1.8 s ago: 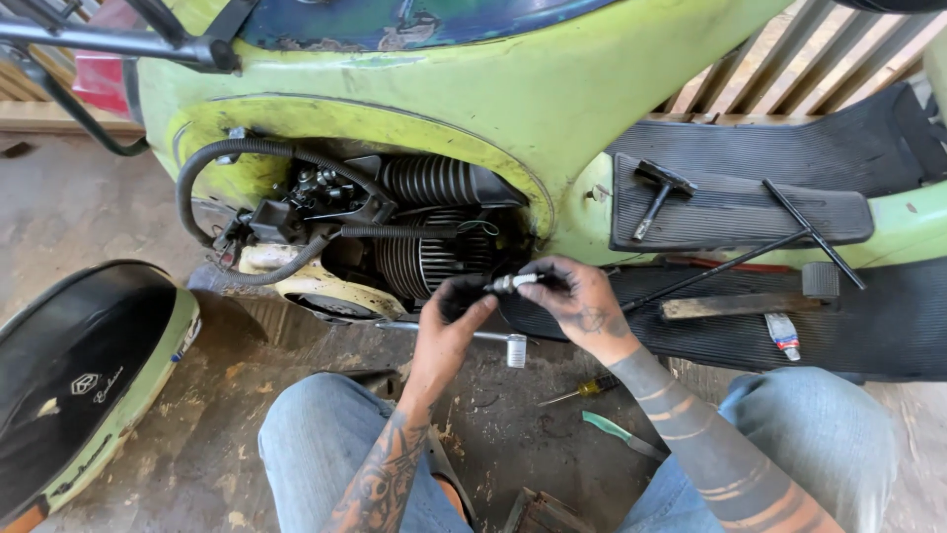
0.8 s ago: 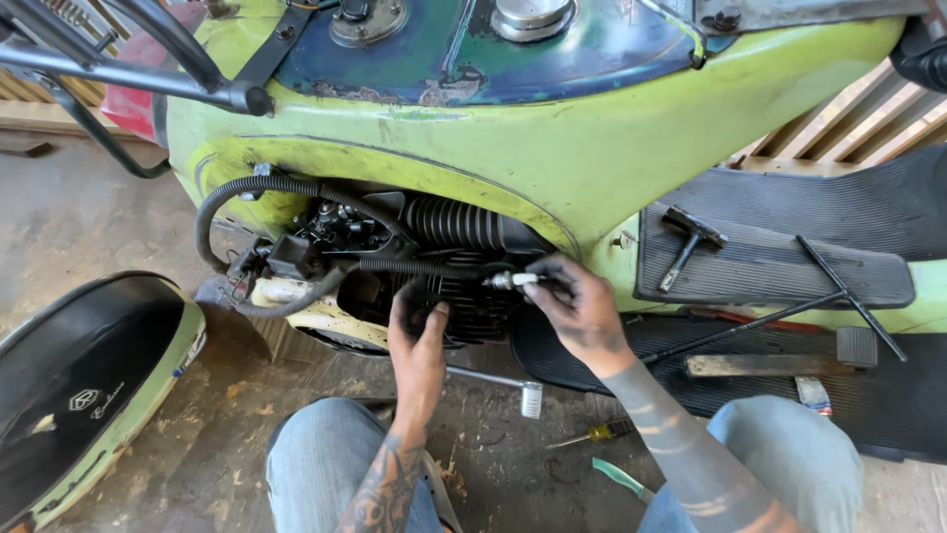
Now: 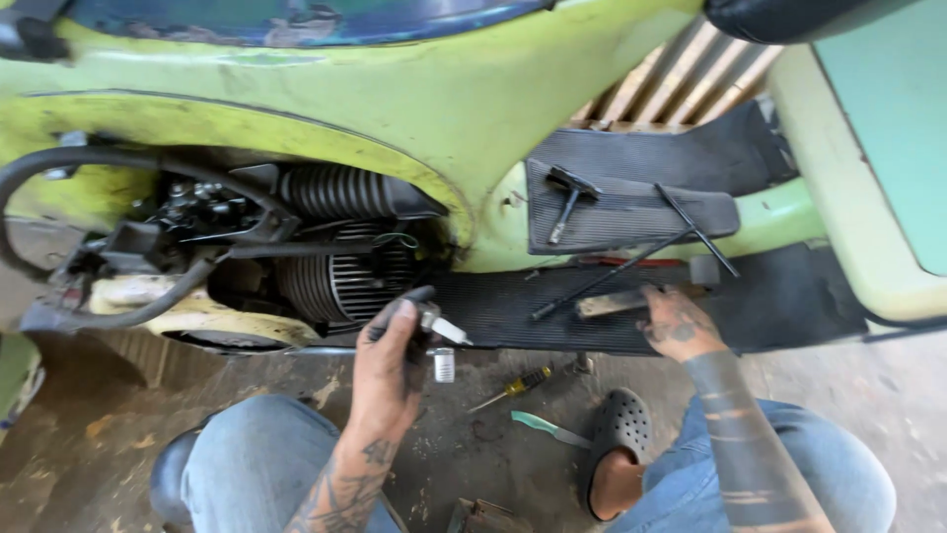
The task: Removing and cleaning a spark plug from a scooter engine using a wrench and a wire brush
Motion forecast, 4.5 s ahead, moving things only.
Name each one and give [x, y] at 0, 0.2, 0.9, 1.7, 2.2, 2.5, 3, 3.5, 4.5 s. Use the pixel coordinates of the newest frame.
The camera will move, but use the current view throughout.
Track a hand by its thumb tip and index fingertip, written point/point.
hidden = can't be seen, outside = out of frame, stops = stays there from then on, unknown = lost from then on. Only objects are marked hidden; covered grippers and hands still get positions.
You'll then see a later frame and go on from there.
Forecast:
spark plug with white ceramic: [441, 326] [446, 312] [466, 291] [492, 327] [483, 320] [503, 307] [502, 340] [505, 329] [500, 319]
wooden-handled wire brush: [633, 301] [635, 303] [614, 315] [583, 337] [604, 310] [578, 365] [602, 341] [619, 326] [558, 377]
left hand: [414, 310]/[430, 292] [412, 303]/[428, 286] [466, 318]/[467, 290] [486, 342]/[494, 325] [471, 341]/[484, 321] [489, 349]/[499, 333] [488, 350]/[501, 336] [488, 344]/[508, 336] [501, 366]/[489, 341]
right hand: [647, 323]/[641, 285] [633, 319]/[621, 278] [587, 324]/[583, 279] [550, 316]/[560, 284] [567, 292]/[581, 260] [542, 331]/[545, 296] [556, 314]/[565, 285] [568, 310]/[578, 280] [548, 328]/[546, 309]

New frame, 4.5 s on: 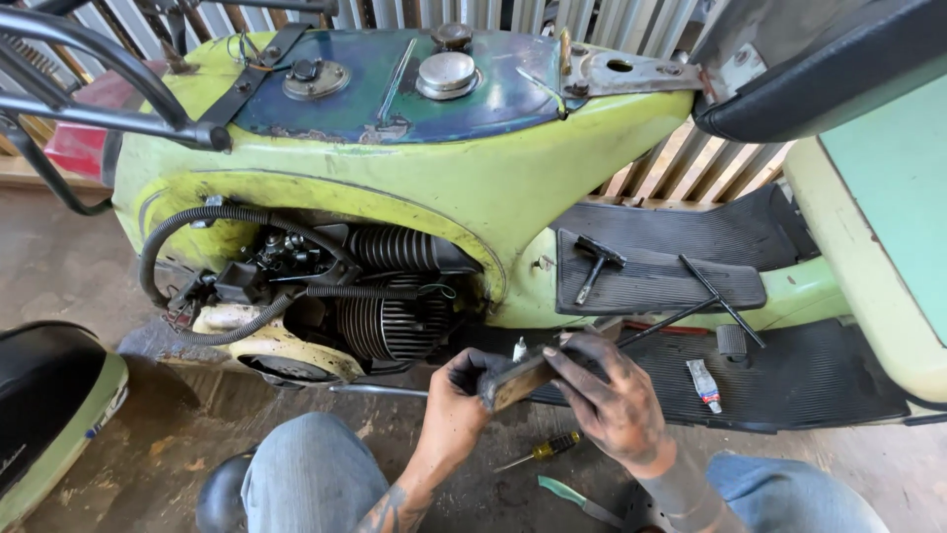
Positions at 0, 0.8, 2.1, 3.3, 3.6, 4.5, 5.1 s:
spark plug with white ceramic: [518, 354] [523, 347] [510, 375] [522, 369] [526, 371] [516, 376] [513, 378]
wooden-handled wire brush: [545, 369] [547, 359] [557, 348] [600, 326] [595, 327] [574, 347] [562, 352]
left hand: [517, 396]/[508, 373] [504, 380]/[515, 373] [498, 378]/[510, 364] [508, 378]/[521, 364] [510, 384]/[523, 372] [500, 377]/[514, 359] [502, 377]/[517, 356]
right hand: [561, 366]/[557, 345] [561, 363]/[562, 350] [556, 363]/[560, 336] [594, 349]/[608, 313] [593, 351]/[606, 317] [572, 362]/[578, 330] [565, 361]/[582, 328]

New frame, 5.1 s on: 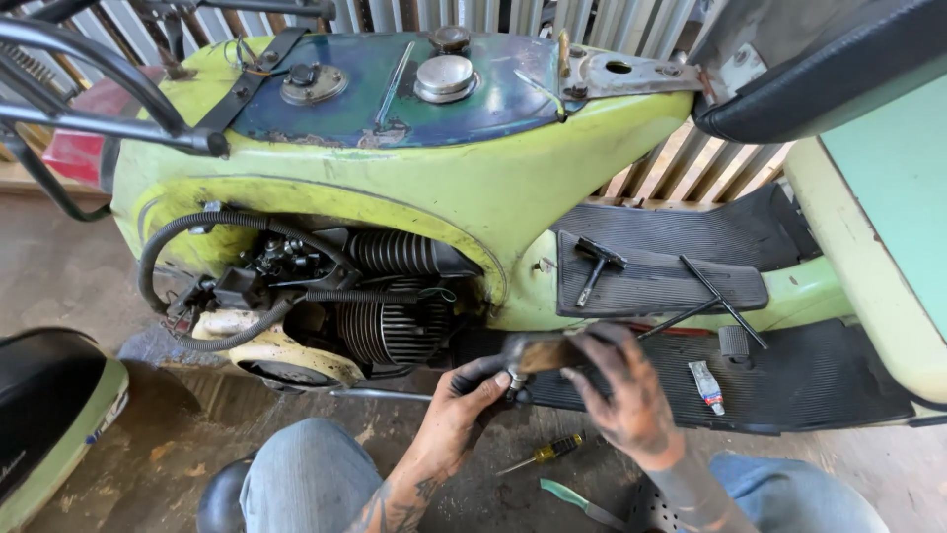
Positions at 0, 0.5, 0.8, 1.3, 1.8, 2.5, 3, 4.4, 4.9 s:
spark plug with white ceramic: [513, 379] [519, 373] [509, 357] [537, 357] [524, 365] [534, 359] [525, 378] [537, 387] [532, 393]
wooden-handled wire brush: [562, 352] [567, 357] [588, 340] [560, 364] [601, 331] [557, 371] [574, 356] [577, 356] [560, 379]
left hand: [502, 377]/[517, 357] [519, 390]/[527, 360] [506, 378]/[511, 350] [516, 388]/[530, 371] [509, 379]/[525, 361] [521, 396]/[532, 373] [514, 394]/[529, 370] [524, 398]/[538, 386] [508, 409]/[537, 384]
right hand: [565, 361]/[582, 328] [570, 374]/[579, 338] [584, 360]/[600, 328] [573, 376]/[578, 347] [597, 352]/[605, 318] [564, 384]/[567, 350] [578, 375]/[581, 341] [580, 380]/[584, 347] [577, 392]/[574, 359]

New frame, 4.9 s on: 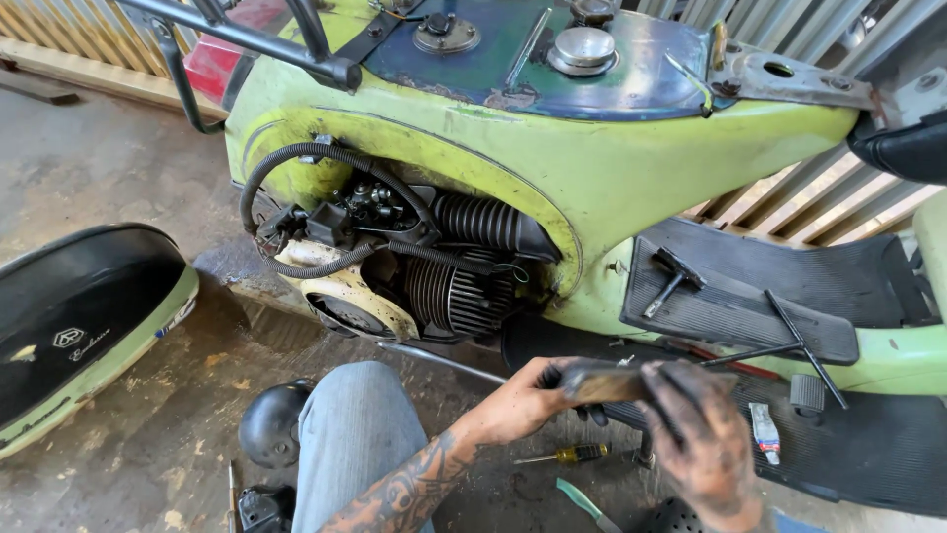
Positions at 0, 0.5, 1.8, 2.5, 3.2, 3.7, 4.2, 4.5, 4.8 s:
spark plug with white ceramic: [599, 391] [593, 396] [489, 363] [477, 369] [477, 349] [536, 381] [575, 392] [588, 392] [600, 399]
wooden-handled wire brush: [629, 385] [641, 380] [599, 383] [590, 389] [576, 351] [593, 400] [661, 386] [677, 373] [673, 363]
left hand: [571, 402]/[606, 384] [583, 394]/[604, 390] [472, 378]/[494, 368] [461, 377]/[479, 370] [460, 360]/[484, 344] [513, 390]/[538, 373] [560, 412]/[579, 388] [572, 406]/[591, 387] [580, 417]/[601, 399]
right hand: [643, 402]/[651, 368] [648, 396]/[663, 364] [589, 405]/[605, 365] [592, 397]/[593, 358] [577, 371]/[586, 335] [604, 410]/[616, 372] [652, 407]/[672, 372] [667, 398]/[690, 369] [664, 387]/[686, 355]

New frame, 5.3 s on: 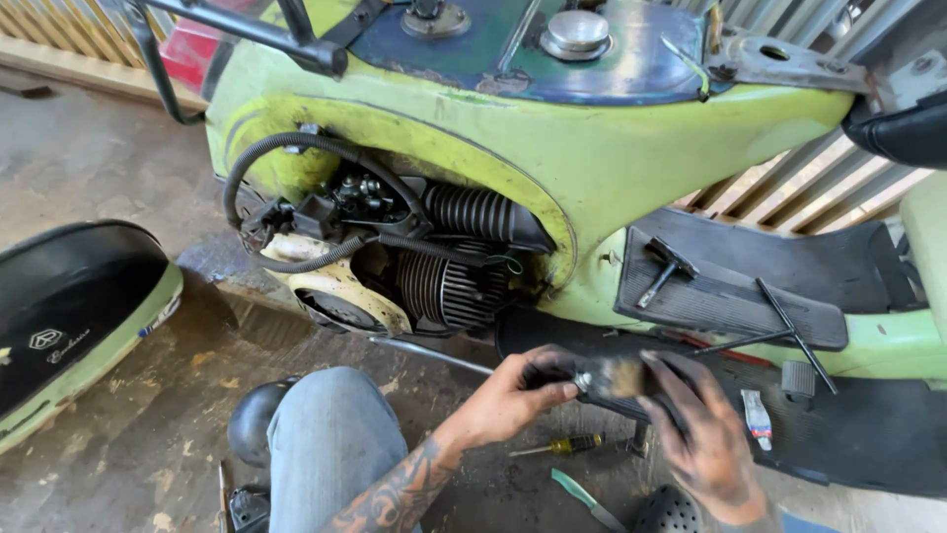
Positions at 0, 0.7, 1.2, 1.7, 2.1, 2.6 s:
spark plug with white ceramic: [583, 382] [576, 368] [550, 357] [558, 365] [562, 375] [566, 380]
wooden-handled wire brush: [639, 379] [652, 357] [618, 377] [628, 369] [620, 380] [670, 350]
left hand: [569, 393]/[585, 375] [563, 385]/[573, 358] [543, 371]/[543, 327] [546, 374]/[546, 332] [556, 385]/[563, 352] [568, 389]/[567, 353]
right hand: [649, 399]/[664, 355] [655, 376]/[666, 345] [621, 392]/[647, 357] [622, 398]/[645, 363] [629, 396]/[644, 357] [685, 379]/[683, 349]

